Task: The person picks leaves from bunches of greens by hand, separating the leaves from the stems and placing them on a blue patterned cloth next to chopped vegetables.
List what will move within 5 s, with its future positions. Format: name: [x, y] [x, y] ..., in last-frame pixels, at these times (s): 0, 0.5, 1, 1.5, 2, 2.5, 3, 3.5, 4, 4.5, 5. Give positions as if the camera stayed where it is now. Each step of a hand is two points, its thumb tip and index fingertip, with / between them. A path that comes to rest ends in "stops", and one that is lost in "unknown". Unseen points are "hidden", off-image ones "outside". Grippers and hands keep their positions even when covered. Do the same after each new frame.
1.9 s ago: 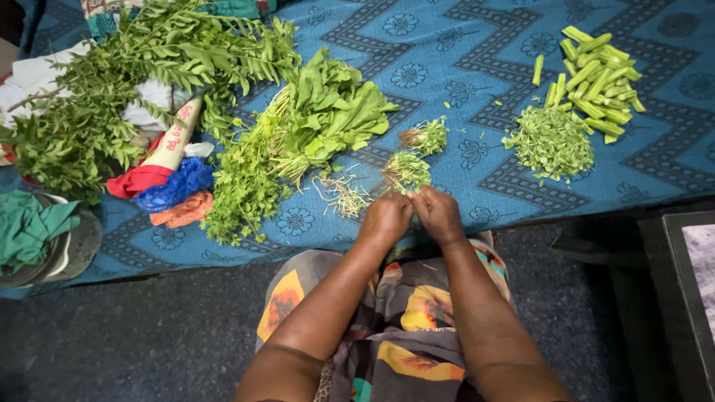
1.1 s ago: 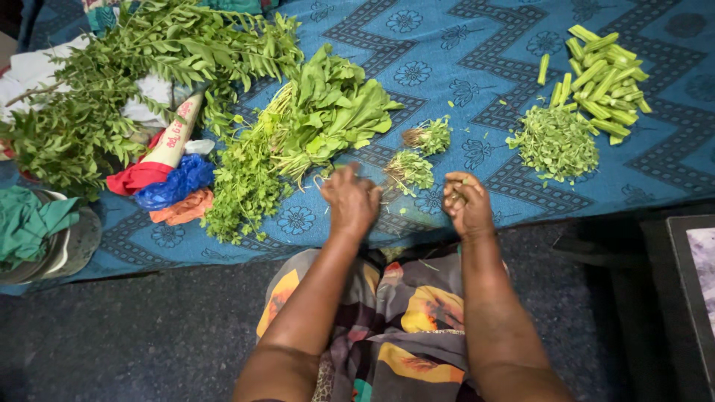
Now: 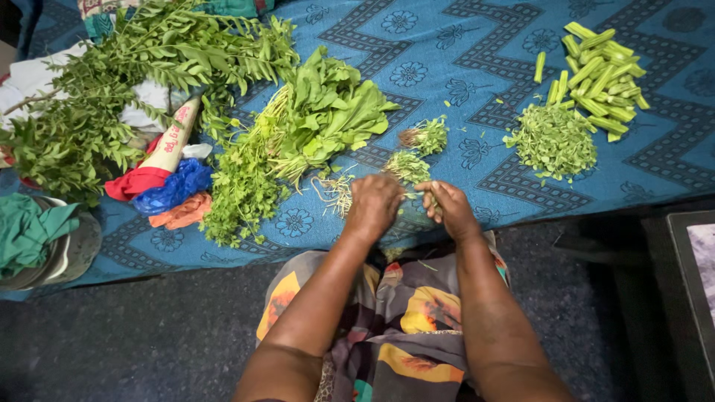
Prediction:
handful of small green leaves: [433, 201] [439, 202] [444, 202] [450, 203] [446, 204] [447, 202] [449, 201] [450, 200] [444, 204] [436, 207] [438, 205]
left hand: [403, 197]/[401, 190] [405, 202]/[403, 202] [400, 208]/[404, 207] [371, 196]/[361, 194] [394, 188]/[401, 185] [401, 203]/[401, 199] [403, 211]/[402, 207] [386, 172]/[388, 163] [397, 172]/[397, 169] [403, 192]/[402, 190] [411, 195]/[409, 192]
right hand: [435, 184]/[419, 188] [414, 197]/[414, 207] [410, 203]/[409, 212] [445, 189]/[438, 186] [439, 188]/[434, 184] [423, 194]/[414, 200] [413, 203]/[412, 214] [449, 185]/[442, 184] [439, 191]/[433, 188] [430, 189]/[419, 193] [426, 191]/[419, 185]

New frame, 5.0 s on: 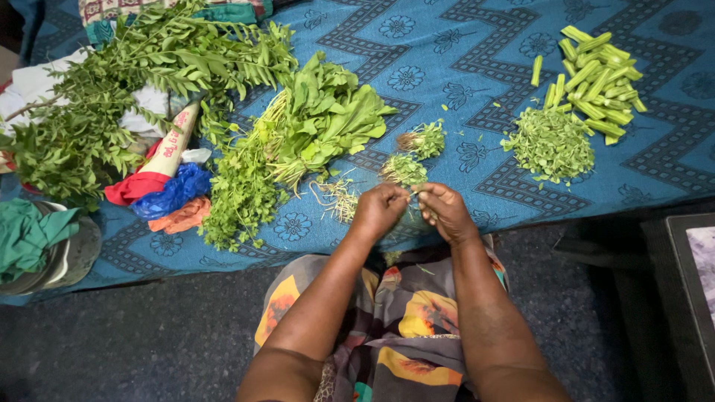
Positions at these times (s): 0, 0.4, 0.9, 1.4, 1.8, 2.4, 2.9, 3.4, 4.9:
left hand: [407, 199]/[406, 196] [409, 205]/[409, 201] [405, 205]/[409, 201] [395, 201]/[398, 195] [400, 214]/[404, 206] [400, 217]/[398, 211] [379, 211]/[385, 202] [403, 181]/[401, 173] [410, 208]/[409, 204]
right hand: [423, 194]/[416, 189] [422, 196]/[421, 197] [441, 192]/[437, 198] [412, 205]/[407, 213] [408, 213]/[406, 218] [407, 210]/[404, 220] [441, 191]/[435, 197] [447, 186]/[441, 191] [417, 202]/[417, 213]

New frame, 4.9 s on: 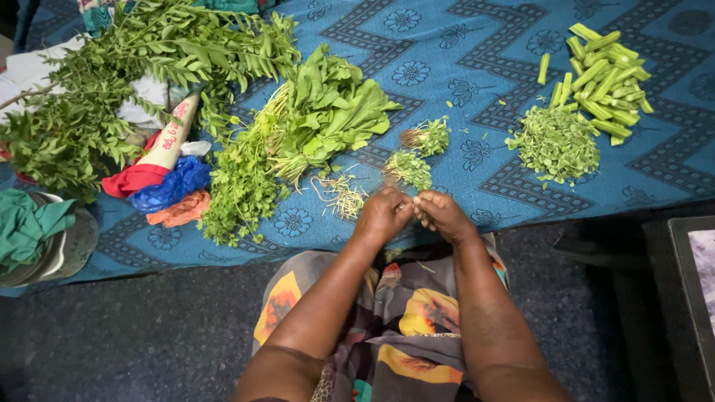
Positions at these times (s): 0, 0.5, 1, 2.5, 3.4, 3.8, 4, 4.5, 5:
handful of small green leaves: hidden [454, 199] [451, 200] [426, 211] hidden hidden hidden hidden hidden
left hand: [411, 206]/[410, 201] [399, 186]/[404, 180] [404, 182]/[402, 178] [420, 197]/[424, 179] [404, 209]/[402, 203] [383, 198]/[380, 193] [400, 192]/[398, 188] [405, 194]/[403, 190] [413, 199]/[414, 195]
right hand: [418, 200]/[417, 211] [457, 183]/[451, 185] [452, 183]/[445, 185] [422, 192]/[415, 204] [422, 196]/[426, 208] [527, 139]/[536, 124] [529, 140]/[531, 135] [438, 187]/[429, 187] [424, 194]/[418, 202]

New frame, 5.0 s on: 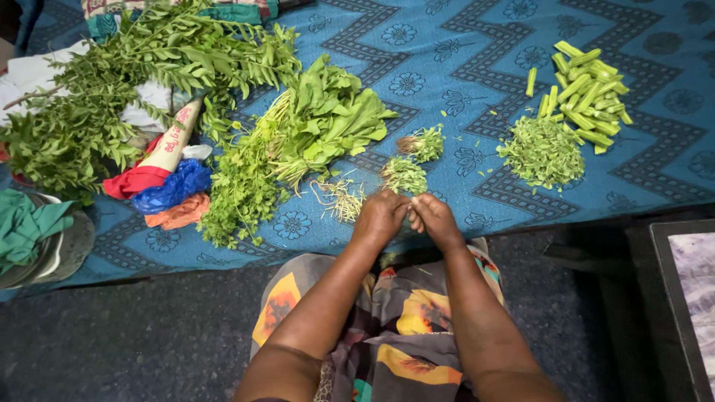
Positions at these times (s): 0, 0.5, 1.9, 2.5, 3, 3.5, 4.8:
left hand: [408, 204]/[409, 200] [402, 208]/[403, 205] [389, 197]/[387, 192] [402, 208]/[405, 200] [405, 207]/[406, 198] [402, 200]/[404, 201] [398, 214]/[397, 211]
right hand: [417, 201]/[411, 208] [415, 204]/[414, 211] [450, 191]/[447, 188] [417, 201]/[410, 200] [416, 203]/[411, 200] [410, 204]/[404, 202] [406, 216]/[400, 218]

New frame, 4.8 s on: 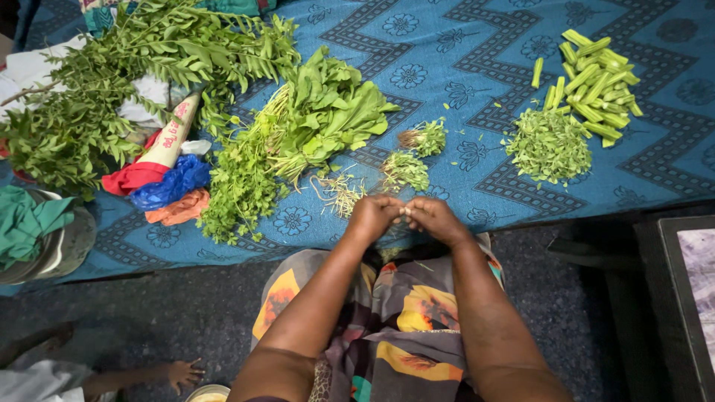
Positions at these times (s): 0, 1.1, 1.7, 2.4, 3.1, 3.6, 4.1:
left hand: [401, 209]/[401, 207] [378, 187]/[386, 183] [384, 184]/[382, 178] [406, 203]/[405, 199] [405, 211]/[403, 207] [383, 186]/[383, 178] [390, 182]/[387, 177]
right hand: [409, 211]/[404, 214] [453, 189]/[446, 194] [446, 190]/[439, 197] [418, 201]/[413, 197] [414, 205]/[410, 205] [430, 191]/[428, 194] [427, 193]/[426, 194]

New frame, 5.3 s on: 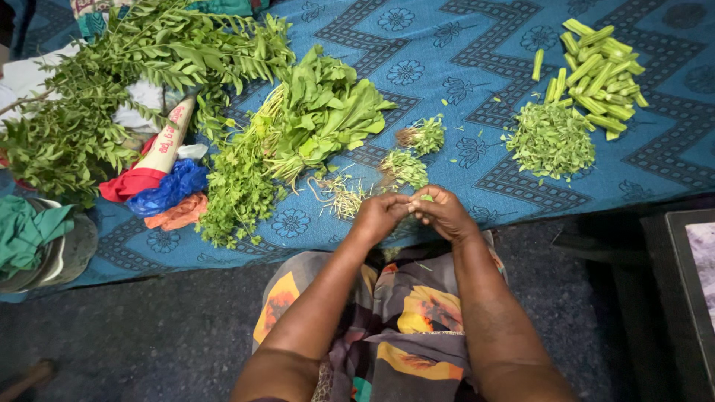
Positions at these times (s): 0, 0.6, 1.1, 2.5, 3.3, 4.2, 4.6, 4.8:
handful of small green leaves: [426, 199] [419, 199] [446, 201] [441, 199] [421, 208] [426, 206] [441, 211] [431, 216]
small fenugreek sprig: hidden hidden hidden [418, 187] [416, 200] [421, 200] [410, 206] [414, 206]
left hand: [409, 210]/[407, 203] [398, 214]/[393, 217] [395, 180]/[397, 176] [411, 193]/[409, 196] [415, 199]/[413, 194] [419, 198]/[417, 196] [404, 194]/[407, 189] [407, 195]/[411, 190]
right hand: [416, 201]/[414, 201] [411, 206]/[410, 207] [445, 185]/[442, 187] [455, 172]/[428, 179] [420, 189]/[414, 200] [428, 185]/[426, 199] [440, 186]/[432, 193] [426, 193]/[413, 203]

